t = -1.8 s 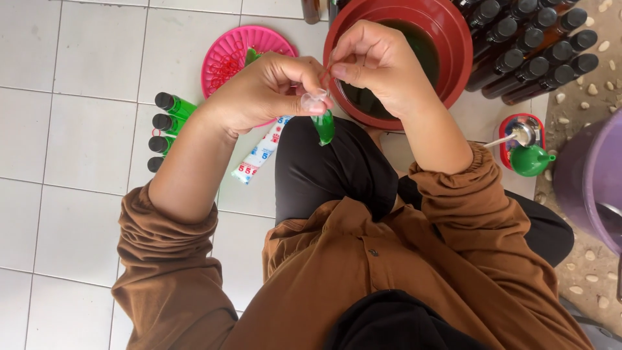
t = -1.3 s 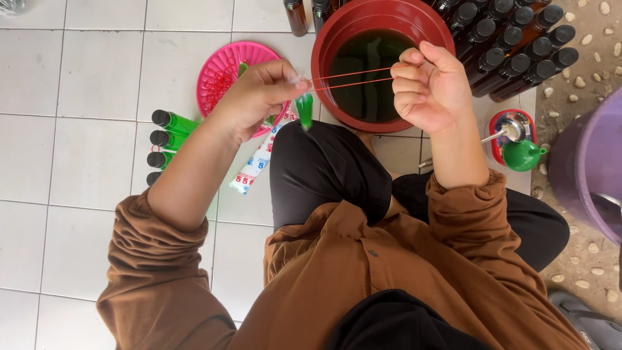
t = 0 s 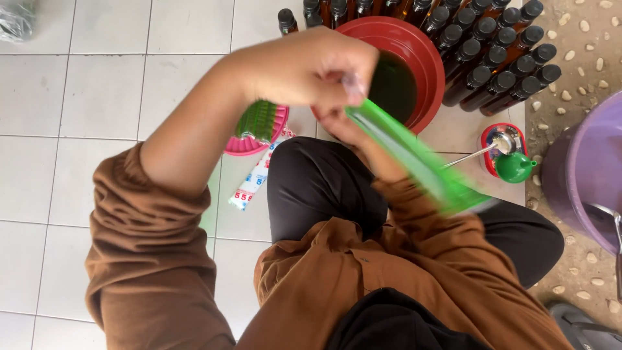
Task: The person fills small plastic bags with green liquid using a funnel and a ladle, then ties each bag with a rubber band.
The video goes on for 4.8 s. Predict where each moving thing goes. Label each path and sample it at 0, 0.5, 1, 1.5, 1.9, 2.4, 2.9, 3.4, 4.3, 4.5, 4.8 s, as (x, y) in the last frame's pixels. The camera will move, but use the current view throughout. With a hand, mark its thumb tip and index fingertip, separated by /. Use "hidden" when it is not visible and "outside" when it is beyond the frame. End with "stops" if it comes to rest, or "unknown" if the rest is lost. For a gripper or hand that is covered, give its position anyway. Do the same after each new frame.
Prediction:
small plastic bag of green liquid: (413, 156) (434, 174) (340, 165) (324, 155) (424, 147) (425, 146) (402, 117) (378, 128) (388, 142) (363, 135) (396, 134)
red rubber band: (357, 103) (355, 114) (354, 112) (353, 110) (352, 109) (360, 118) (413, 88) (393, 103) (394, 104) (404, 98) (409, 111)
left hand: (362, 100)/(354, 99) (376, 95)/(374, 87) (358, 76)/(363, 82) (358, 92)/(353, 95) (375, 78)/(373, 85) (384, 91)/(380, 95) (367, 117)/(372, 126) (356, 126)/(356, 134) (380, 112)/(376, 114) (391, 113)/(386, 116) (390, 126)/(387, 133)
right hand: (325, 119)/(331, 124) (317, 138)/(317, 141) (341, 133)/(339, 137) (357, 113)/(359, 116) (323, 148)/(324, 153) (327, 153)/(331, 157) (431, 85)/(398, 78) (427, 78)/(436, 82) (423, 87)/(429, 91) (424, 84)/(423, 74) (420, 94)/(441, 56)

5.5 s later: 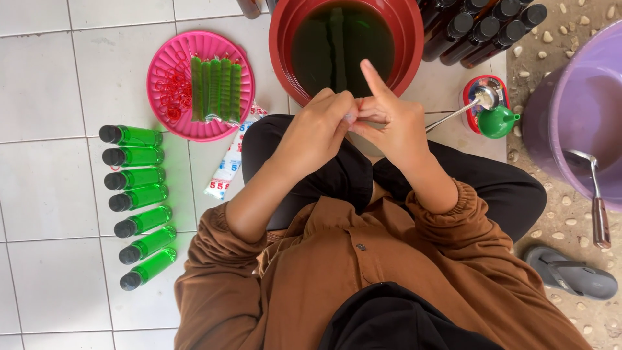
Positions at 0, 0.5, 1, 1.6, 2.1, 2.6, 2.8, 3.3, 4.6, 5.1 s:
small plastic bag of green liquid: (351, 117) (327, 140) (298, 146) (277, 150) (279, 147) (283, 144) (284, 144) (288, 139) (303, 138) (279, 135)
red rubber band: (358, 110) (333, 121) (306, 120) (288, 124) (273, 127) (277, 102) (287, 105) (302, 111) (301, 96) (291, 104)
left hand: (342, 118)/(346, 123) (328, 131)/(327, 138) (304, 132)/(302, 131) (273, 120)/(271, 128) (268, 125)/(250, 134) (268, 110)/(282, 85) (294, 108)/(298, 91) (305, 148)/(307, 108) (306, 125)/(297, 122) (284, 110)/(292, 107)
right hand: (346, 122)/(367, 66) (334, 123)/(342, 82) (306, 121)/(314, 86) (280, 127)/(278, 92) (283, 127)/(277, 106) (290, 131)/(296, 110) (290, 131)/(301, 107) (291, 127)/(289, 126) (297, 99)/(296, 74) (286, 124)/(287, 76)

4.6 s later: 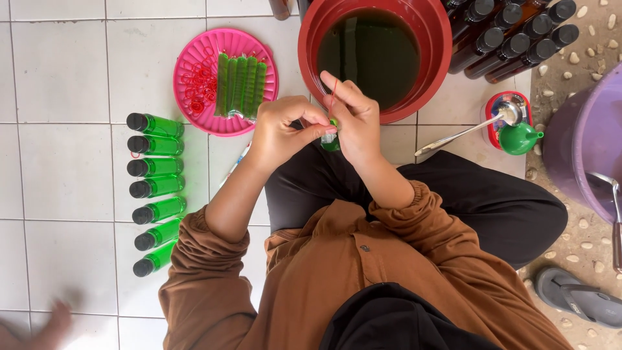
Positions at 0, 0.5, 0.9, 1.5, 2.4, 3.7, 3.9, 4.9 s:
small plastic bag of green liquid: (330, 138) (308, 133) (310, 132) (306, 131) (303, 140) (310, 135) (309, 142) (317, 130)
red rubber band: (332, 97) (322, 104) (314, 109) (301, 117) (307, 119) (327, 117) hidden hidden
left hand: (336, 125)/(328, 122) (318, 109)/(326, 106) (327, 105)/(335, 105) (293, 112)/(291, 116) (320, 118)/(315, 112) (321, 112)/(323, 101) (321, 115)/(323, 103) (315, 125)/(316, 124)
right hand: (327, 100)/(328, 75) (315, 123)/(320, 76) (317, 122)/(321, 78) (312, 122)/(313, 108) (308, 126)/(313, 120) (338, 117)/(343, 131) (354, 99)/(343, 92) (301, 142)/(307, 126)

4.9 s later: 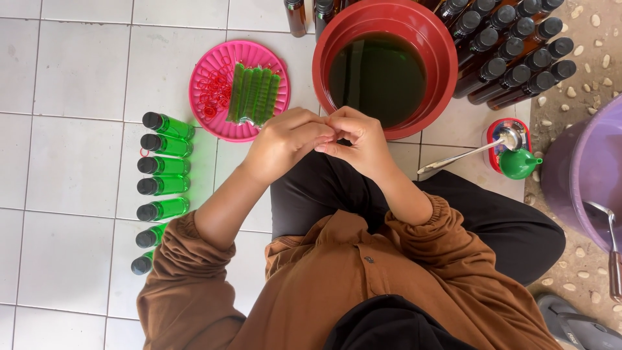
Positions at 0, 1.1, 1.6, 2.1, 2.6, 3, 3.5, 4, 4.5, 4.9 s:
small plastic bag of green liquid: (330, 139) (316, 161) (308, 154) (312, 149) (312, 149) (312, 150) (313, 150) (269, 137) (252, 92) (243, 93)
red rubber band: hidden (305, 142) (313, 138) (323, 133) (323, 134) hidden hidden hidden hidden hidden
left hand: (330, 133)/(331, 133) (304, 130)/(305, 131) (311, 130)/(317, 122) (305, 129)/(318, 130) (316, 145)/(329, 143) (302, 147)/(313, 143) (285, 147)/(305, 140) (276, 158)/(260, 132) (253, 109)/(244, 85) (236, 103)/(223, 85)
right hand: (315, 149)/(321, 134) (310, 151)/(313, 149) (309, 142)/(312, 134) (322, 136)/(318, 133) (320, 146)/(322, 134) (305, 158)/(320, 142) (308, 157)/(321, 129) (263, 135)/(267, 116) (265, 123)/(263, 105) (259, 124)/(253, 101)

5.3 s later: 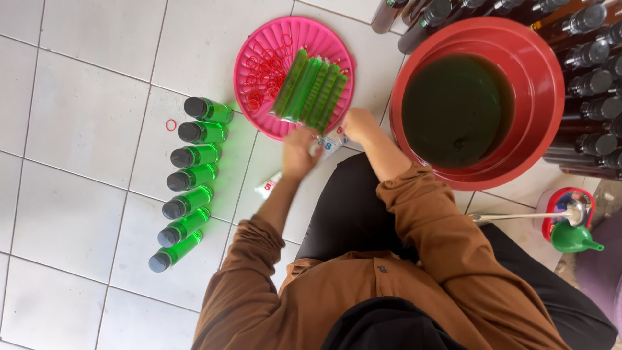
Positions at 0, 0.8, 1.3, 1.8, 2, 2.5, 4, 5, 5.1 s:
empty clear plastic bag: hidden hidden hidden hidden (349, 120) (347, 107) (475, 254) (542, 258) (554, 258)
left hand: (317, 141)/(315, 131) (337, 151)/(324, 136) (336, 150)/(322, 135) (336, 149)/(322, 135) (335, 148)/(320, 134) (338, 149)/(307, 126) (458, 278)/(452, 271) (561, 272)/(561, 246) (564, 270)/(570, 241)
right hand: (346, 130)/(340, 128) (345, 139)/(343, 132) (345, 128)/(343, 125) (347, 129)/(340, 124) (352, 116)/(350, 115) (367, 88)/(364, 91) (512, 234)/(510, 234) (534, 257)/(542, 256) (545, 259)/(555, 256)

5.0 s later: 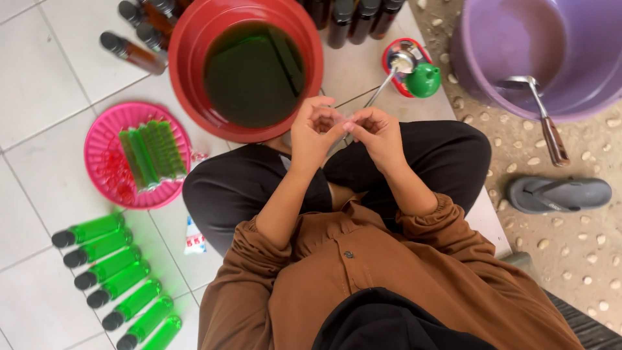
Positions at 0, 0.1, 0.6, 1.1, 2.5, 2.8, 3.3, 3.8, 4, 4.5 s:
empty clear plastic bag: (341, 123) (353, 115) (378, 95) (366, 93) (344, 107) (347, 110) (362, 109) (366, 105) (367, 106) (365, 114)
green plastic funnel: (424, 80) (424, 80) (420, 77) (441, 54) (372, 79) (411, 62) (396, 72) (394, 77) (394, 80) (383, 88)
left hand: (350, 123)/(333, 105) (358, 118)/(340, 95) (376, 100)/(367, 86) (373, 96)/(363, 82) (356, 109)/(363, 99) (363, 105)/(353, 65) (369, 108)/(362, 67) (373, 103)/(363, 79) (377, 109)/(361, 89) (374, 119)/(369, 107)
right hand: (345, 126)/(350, 121) (358, 119)/(362, 111) (425, 81)/(432, 66) (453, 59)/(460, 64) (377, 106)/(391, 52) (400, 80)/(424, 53) (384, 92)/(409, 63) (379, 98)/(402, 68) (379, 100)/(403, 67) (375, 110)/(388, 71)

